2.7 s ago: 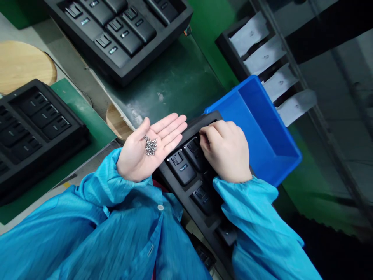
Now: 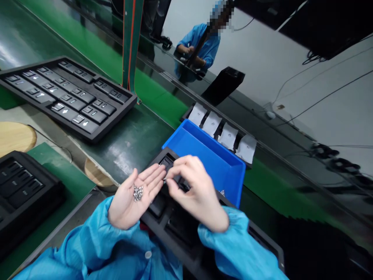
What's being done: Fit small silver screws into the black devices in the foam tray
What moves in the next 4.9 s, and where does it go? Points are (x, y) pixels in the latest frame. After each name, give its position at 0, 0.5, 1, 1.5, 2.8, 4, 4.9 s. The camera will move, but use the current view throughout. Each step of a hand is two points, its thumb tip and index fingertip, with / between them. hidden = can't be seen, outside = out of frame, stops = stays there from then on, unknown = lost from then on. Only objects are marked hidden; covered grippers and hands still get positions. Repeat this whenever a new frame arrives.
bunch of small silver screws: (138, 193) (135, 188) (135, 190) (133, 186) (131, 186) (136, 189) (137, 189)
small silver screw: (165, 180) (173, 158) hidden hidden hidden hidden hidden
left hand: (138, 167)/(155, 163) (132, 163)/(151, 158) (133, 163)/(150, 159) (129, 163)/(153, 156) (131, 161)/(143, 155) (132, 163)/(150, 159) (133, 164)/(153, 160)
right hand: (173, 175)/(172, 179) (175, 158)/(175, 160) (171, 155)/(171, 158) (168, 155)/(167, 157) (171, 157)/(167, 158) (174, 159)/(167, 157) (176, 160)/(169, 159)

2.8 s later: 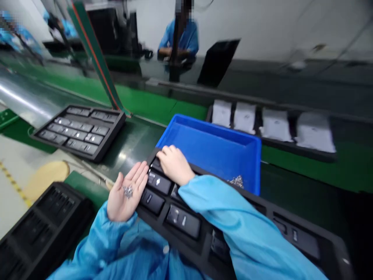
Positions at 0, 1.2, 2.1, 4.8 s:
left hand: (122, 170)/(136, 162) (125, 172)/(143, 165) (126, 172)/(145, 164) unknown

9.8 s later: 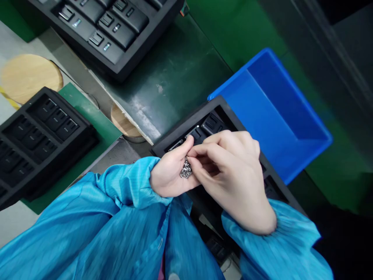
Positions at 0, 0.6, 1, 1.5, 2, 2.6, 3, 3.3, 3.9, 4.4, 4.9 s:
bunch of small silver screws: (186, 169) (182, 166) (146, 142) (145, 139) (142, 141) (144, 144) (184, 171) (199, 189) (204, 196) (201, 194) (201, 194)
small silver screw: hidden (205, 147) (214, 113) hidden hidden (218, 111) stops
left hand: (191, 144)/(227, 141) (181, 138)/(222, 139) (142, 110)/(169, 108) (137, 109)/(163, 105) (135, 110)/(160, 107) (138, 112)/(162, 108) (190, 137)/(221, 141) (207, 160)/(243, 170) (211, 169)/(262, 183) (209, 166)/(248, 178) (210, 169)/(250, 174)
right hand: (193, 153)/(192, 158) (211, 141)/(212, 147) (219, 115)/(217, 117) (218, 116)/(215, 118) (216, 127)/(216, 116) (212, 134)/(222, 123) (238, 163)/(241, 163) (225, 194)/(220, 194) (229, 197)/(226, 203) (237, 199)/(233, 206) (228, 194)/(228, 203)

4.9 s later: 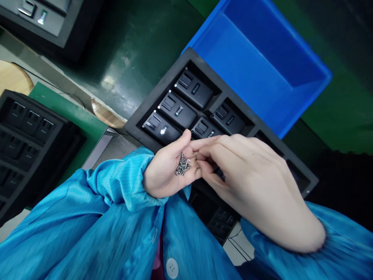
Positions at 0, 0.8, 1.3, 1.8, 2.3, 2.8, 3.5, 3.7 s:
bunch of small silver screws: (183, 165) (135, 130) (151, 141) (172, 161) (177, 169) (174, 166) stops
left hand: (188, 137)/(229, 132) (126, 110)/(145, 88) (142, 111)/(169, 100) (174, 131)/(215, 129) (176, 135)/(214, 136) (182, 138)/(216, 143) (183, 141)/(209, 148) (182, 140)/(206, 145)
right hand: (204, 157)/(207, 166) (185, 154)/(187, 159) (194, 164)/(183, 157) (185, 151)/(182, 154) (176, 150)/(176, 156) (193, 143)/(199, 149) (185, 147)/(189, 152) (183, 145)/(186, 149)

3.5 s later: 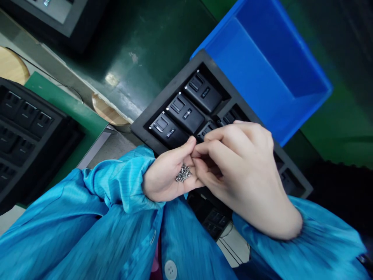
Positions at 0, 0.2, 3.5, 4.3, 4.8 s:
bunch of small silver screws: (183, 173) (182, 172) hidden (141, 133) (144, 134)
small silver screw: hidden hidden (324, 188) (197, 143) hidden
right hand: (196, 152)/(198, 157) (194, 150)/(196, 154) (305, 167)/(281, 165) (202, 141)/(201, 145) (207, 152)/(196, 140)

